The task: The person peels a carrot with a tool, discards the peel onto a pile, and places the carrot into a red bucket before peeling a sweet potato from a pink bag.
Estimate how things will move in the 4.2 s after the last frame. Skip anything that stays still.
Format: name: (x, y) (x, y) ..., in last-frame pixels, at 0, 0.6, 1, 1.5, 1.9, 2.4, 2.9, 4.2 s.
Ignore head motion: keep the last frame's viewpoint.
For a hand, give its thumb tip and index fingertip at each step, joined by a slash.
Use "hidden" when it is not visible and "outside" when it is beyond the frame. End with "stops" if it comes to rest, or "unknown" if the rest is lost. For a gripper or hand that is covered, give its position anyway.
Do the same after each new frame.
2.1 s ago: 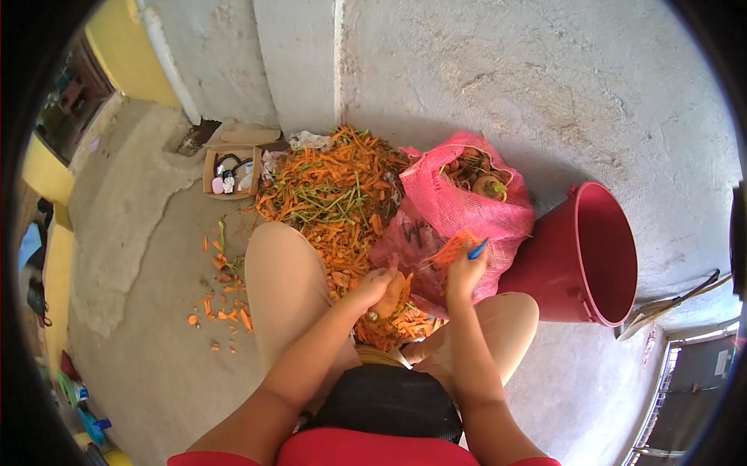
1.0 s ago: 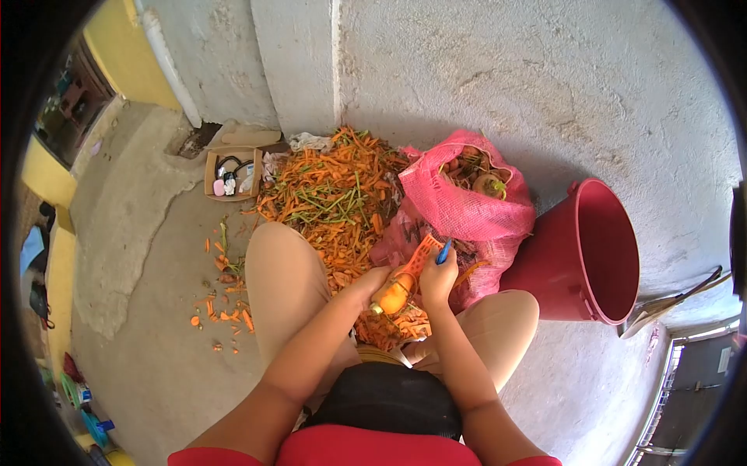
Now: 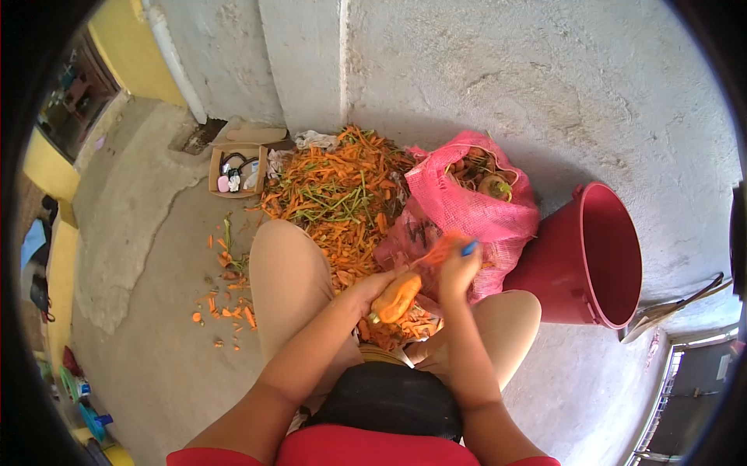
thick orange carrot: (397, 297) (397, 310) (394, 291) (397, 300) (391, 297) (394, 301) (406, 281) (386, 253)
orange plastic peeler: (438, 252) (460, 245) (415, 261) (468, 248) (407, 266) (471, 248) (469, 247) (426, 288)
blue-handled knife: (470, 247) (485, 235) (444, 255) (498, 244) (432, 259) (503, 244) (499, 248) (439, 264)
left hand: (403, 266)/(418, 282) (409, 278)/(421, 297) (399, 255)/(416, 267) (402, 266)/(417, 283) (398, 258)/(415, 267) (399, 268)/(411, 284) (417, 298)/(415, 263) (401, 269)/(392, 243)
right hand: (458, 239)/(460, 245) (476, 232)/(479, 240) (430, 246)/(430, 246) (486, 236)/(488, 244) (420, 251)/(424, 249) (490, 233)/(490, 242) (489, 237)/(486, 240) (430, 274)/(431, 274)

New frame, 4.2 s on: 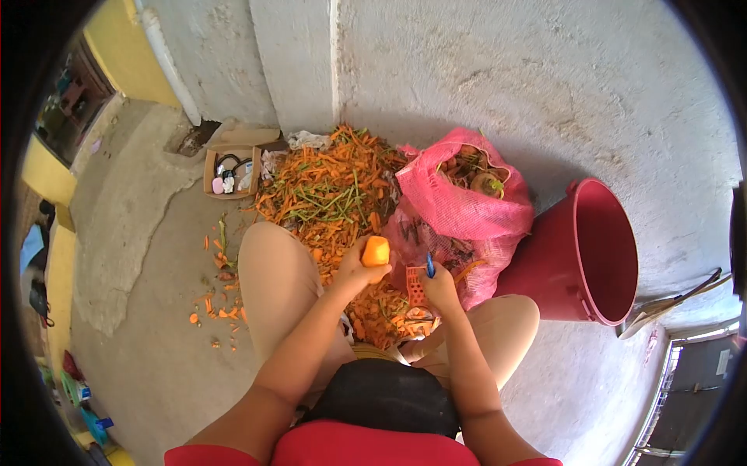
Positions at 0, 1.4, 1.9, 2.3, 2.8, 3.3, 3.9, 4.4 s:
thick orange carrot: (376, 253) (395, 279) (397, 285) (397, 285) (397, 282) (392, 259) (379, 260) (397, 270)
orange plastic peeler: (417, 287) (413, 324) (412, 325) (412, 323) (411, 319) (397, 316) (399, 315) (395, 305)
blue-handled knife: (430, 262) (416, 291) (417, 294) (419, 294) (419, 291) (404, 291) (406, 292) (420, 275)
left hand: (391, 268)/(382, 243) (392, 298)/(387, 270) (394, 306)/(393, 276) (394, 308)/(394, 280) (396, 304)/(400, 279) (390, 280)/(402, 252) (362, 240)/(393, 242) (404, 284)/(400, 250)
right hand: (421, 273)/(422, 273) (418, 302)/(419, 299) (418, 307)/(417, 306) (416, 306)/(417, 306) (414, 304)/(414, 305) (404, 302)/(406, 306) (404, 302)/(406, 306) (406, 281)/(401, 289)

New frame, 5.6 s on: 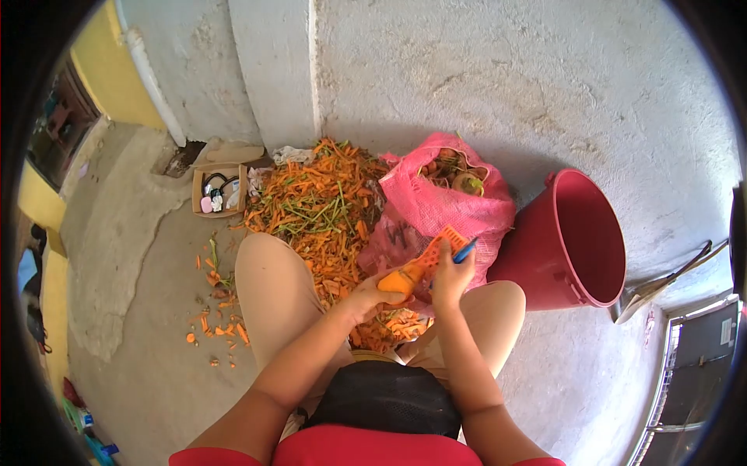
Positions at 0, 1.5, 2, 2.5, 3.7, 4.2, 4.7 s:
thick orange carrot: (397, 284) (387, 268) (381, 265) (389, 263) hidden hidden hidden
orange plastic peeler: (435, 250) (433, 262) (393, 295) (388, 291) (483, 243) (481, 238) (495, 225)
blue-handled knife: (466, 249) (457, 249) (408, 279) (404, 280) (510, 230) (503, 224) (509, 223)
left hand: (401, 296)/(406, 272) (393, 289)/(383, 256) (390, 277)/(381, 256) (397, 283)/(387, 257) (434, 223)/(434, 218) (440, 167)/(442, 159) (466, 172)/(468, 161)
right hand: (448, 241)/(455, 240) (440, 247)/(436, 248) (390, 282)/(385, 280) (389, 282)/(385, 277) (494, 228)/(489, 226) (487, 226)/(483, 226) (502, 215)/(501, 215)

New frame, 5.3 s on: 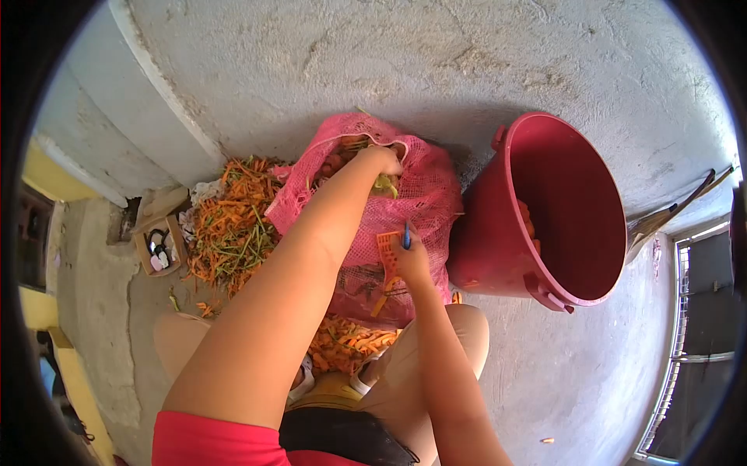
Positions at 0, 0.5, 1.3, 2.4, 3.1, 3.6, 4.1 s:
slim tapered carrot: hidden hidden (291, 296) (272, 345) (258, 332) (255, 334) (263, 336)
orange plastic peeler: (389, 254) (387, 253) (392, 254) (311, 349) (321, 347) (300, 370) (305, 358)
blue-handled knife: (406, 235) (403, 234) (408, 235) (329, 325) (333, 314) (298, 335) (307, 327)
left hand: (401, 170)/(392, 156) (398, 169)/(399, 152) (295, 312)/(283, 297) (270, 343)/(268, 336) (273, 342)/(266, 326) (264, 342)/(249, 328) (270, 344)/(257, 328)
right hand: (394, 240)/(395, 235) (391, 236)/(392, 233) (392, 238)/(398, 234) (307, 335)/(304, 326) (316, 329)/(314, 330) (290, 349)/(300, 360) (299, 339)/(304, 346)

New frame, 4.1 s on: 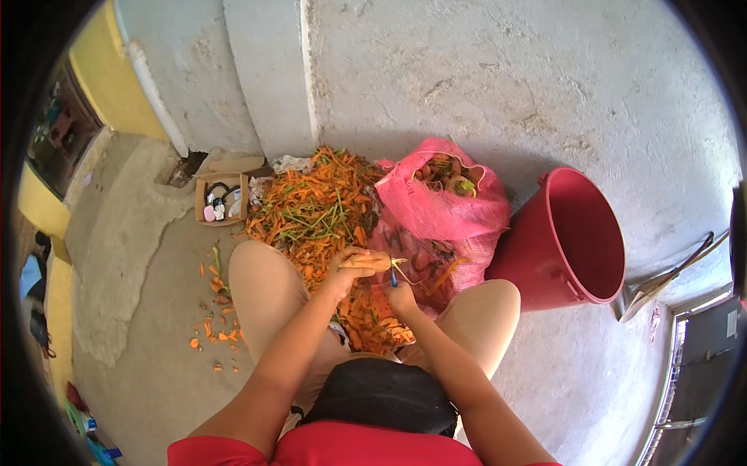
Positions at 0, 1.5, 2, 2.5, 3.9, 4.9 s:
slim tapered carrot: (370, 262) (361, 257) (366, 259) (357, 263) (379, 291) (385, 289)
orange plastic peeler: (382, 303) (375, 302) (381, 300) (390, 300) (404, 254) (436, 246)
blue-handled knife: (393, 275) (383, 278) (390, 275) (402, 276) (429, 249) (463, 238)
left hand: (373, 271)/(368, 254) (354, 245)/(357, 251) (362, 250)/(365, 251) (348, 240)/(363, 251) (383, 268)/(395, 277) (384, 266)/(397, 279)
right hand: (382, 284)/(384, 292) (378, 284)/(382, 290) (383, 282)/(387, 289) (391, 286)/(396, 296) (417, 241)/(418, 244) (453, 233)/(455, 240)

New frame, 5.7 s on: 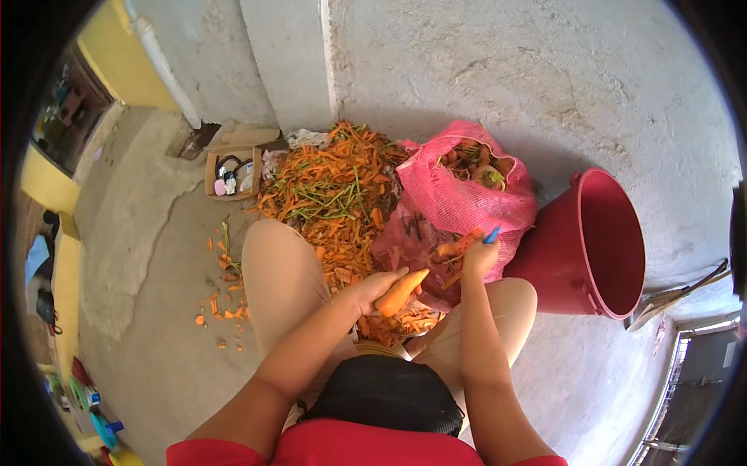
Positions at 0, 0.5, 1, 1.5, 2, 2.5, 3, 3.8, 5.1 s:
orange plastic peeler: (461, 245) (416, 253) (431, 253) (422, 251) (414, 255) (470, 240) (433, 245) (409, 258) (437, 246)
blue-handled knife: (493, 235) (443, 248) (464, 236) (446, 240) (447, 245) (501, 235) (459, 241) (435, 251) (470, 238)
left hand: (406, 265)/(416, 287) (393, 256)/(407, 267) (391, 269)/(401, 276) (405, 266)/(415, 282) (396, 254)/(412, 267) (402, 256)/(413, 276) (403, 266)/(410, 284) (397, 252)/(412, 266) (396, 262)/(408, 277)
right hand: (482, 232)/(485, 240) (433, 239)/(434, 242) (447, 235)/(446, 240) (437, 239)/(441, 243) (431, 239)/(432, 244) (490, 229)/(490, 236) (451, 234)/(454, 240) (425, 244)/(426, 248) (456, 232)/(455, 235)

